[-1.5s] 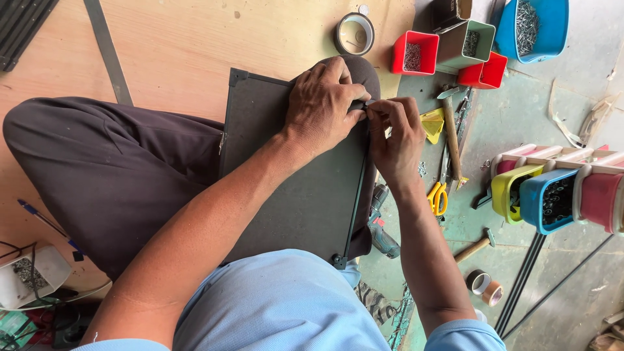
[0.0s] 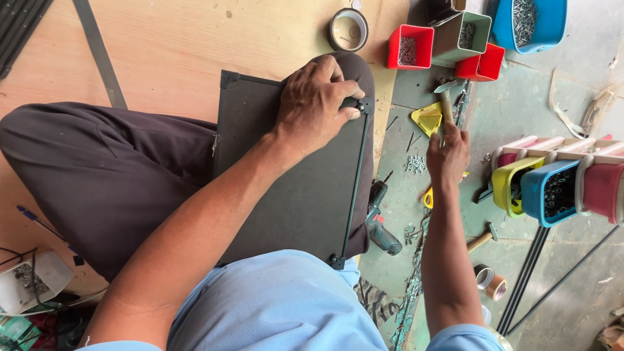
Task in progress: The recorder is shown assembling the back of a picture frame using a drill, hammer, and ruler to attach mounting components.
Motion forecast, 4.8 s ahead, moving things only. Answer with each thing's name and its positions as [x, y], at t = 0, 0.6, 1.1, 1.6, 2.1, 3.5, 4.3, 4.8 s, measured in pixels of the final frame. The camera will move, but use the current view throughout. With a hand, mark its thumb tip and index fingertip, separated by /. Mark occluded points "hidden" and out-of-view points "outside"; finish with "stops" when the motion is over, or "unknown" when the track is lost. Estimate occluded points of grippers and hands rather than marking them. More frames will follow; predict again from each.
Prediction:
black-backed picture frame: [293, 175] [297, 172] [294, 170] [293, 171] [301, 173] [298, 168] [306, 177] [305, 175]
hammer with dark wooden handle: [449, 119] [453, 125] [455, 125] [452, 153] [488, 122] [459, 172] stops
cordless drill: [377, 220] [377, 220] [377, 220] [377, 220] [377, 220] [377, 220] [381, 215] [477, 202]
black rubber foot with screw: [362, 107] [364, 108] [361, 107] [360, 108] [365, 111] [367, 109] [372, 114] [377, 115]
left hand: [356, 117]/[357, 95] [356, 124]/[362, 94] [357, 148]/[350, 79] [356, 147]/[345, 67] [345, 155]/[341, 87] [187, 123]/[189, 134] [366, 130]/[371, 91] [380, 124]/[383, 105]
right hand: [437, 134]/[447, 121] [451, 142]/[456, 130] [451, 153]/[452, 136] [450, 181]/[446, 147] [475, 156]/[484, 145] [438, 185]/[449, 169] [374, 240]/[389, 211] [447, 212]/[459, 196]

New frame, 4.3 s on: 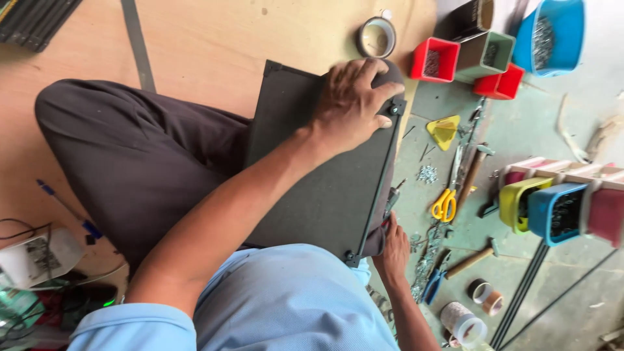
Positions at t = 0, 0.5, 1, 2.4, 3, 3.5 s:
black-backed picture frame: [322, 168] [320, 167] [321, 167] [293, 111] [314, 165] [311, 171]
cordless drill: [390, 213] [497, 198] [498, 138] [484, 154] [494, 111] [481, 116]
left hand: [387, 125]/[397, 87] [400, 121]/[406, 102] [397, 115]/[403, 103] [371, 138]/[379, 129] [391, 121]/[400, 102] [391, 122]/[395, 113]
right hand: [376, 239]/[394, 211] [456, 213]/[468, 198] [470, 174]/[476, 151] [442, 179]/[441, 160] [460, 164]/[468, 147] [461, 169]/[473, 155]

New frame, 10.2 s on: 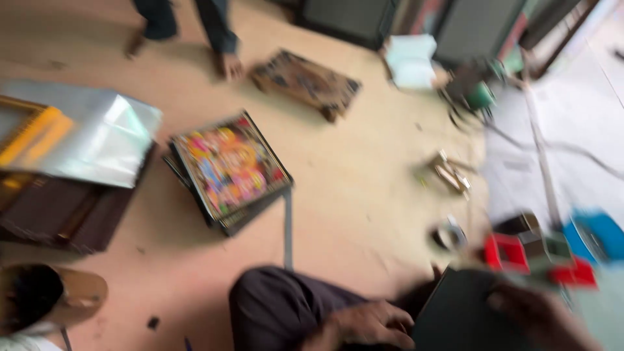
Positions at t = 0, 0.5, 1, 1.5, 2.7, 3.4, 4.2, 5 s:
black-backed picture frame: [468, 317] outside outside outside outside outside outside outside
steel ruler: [289, 229] [289, 229] [289, 229] [289, 229] [332, 248] [441, 350] [439, 329] [438, 330]
right hand: [508, 293]/[498, 287] outside outside outside outside outside outside outside

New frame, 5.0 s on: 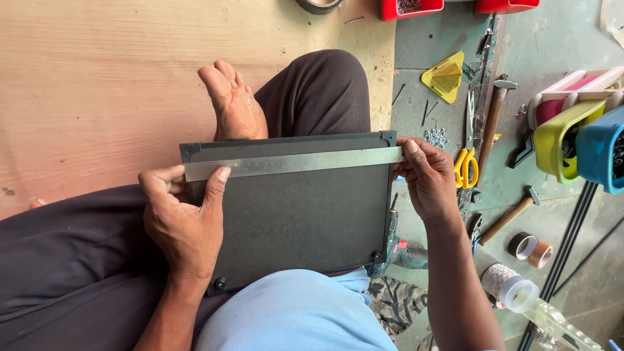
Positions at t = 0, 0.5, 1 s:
right hand: [413, 145]/[395, 143] [412, 144]/[394, 141] [386, 102]/[396, 104]

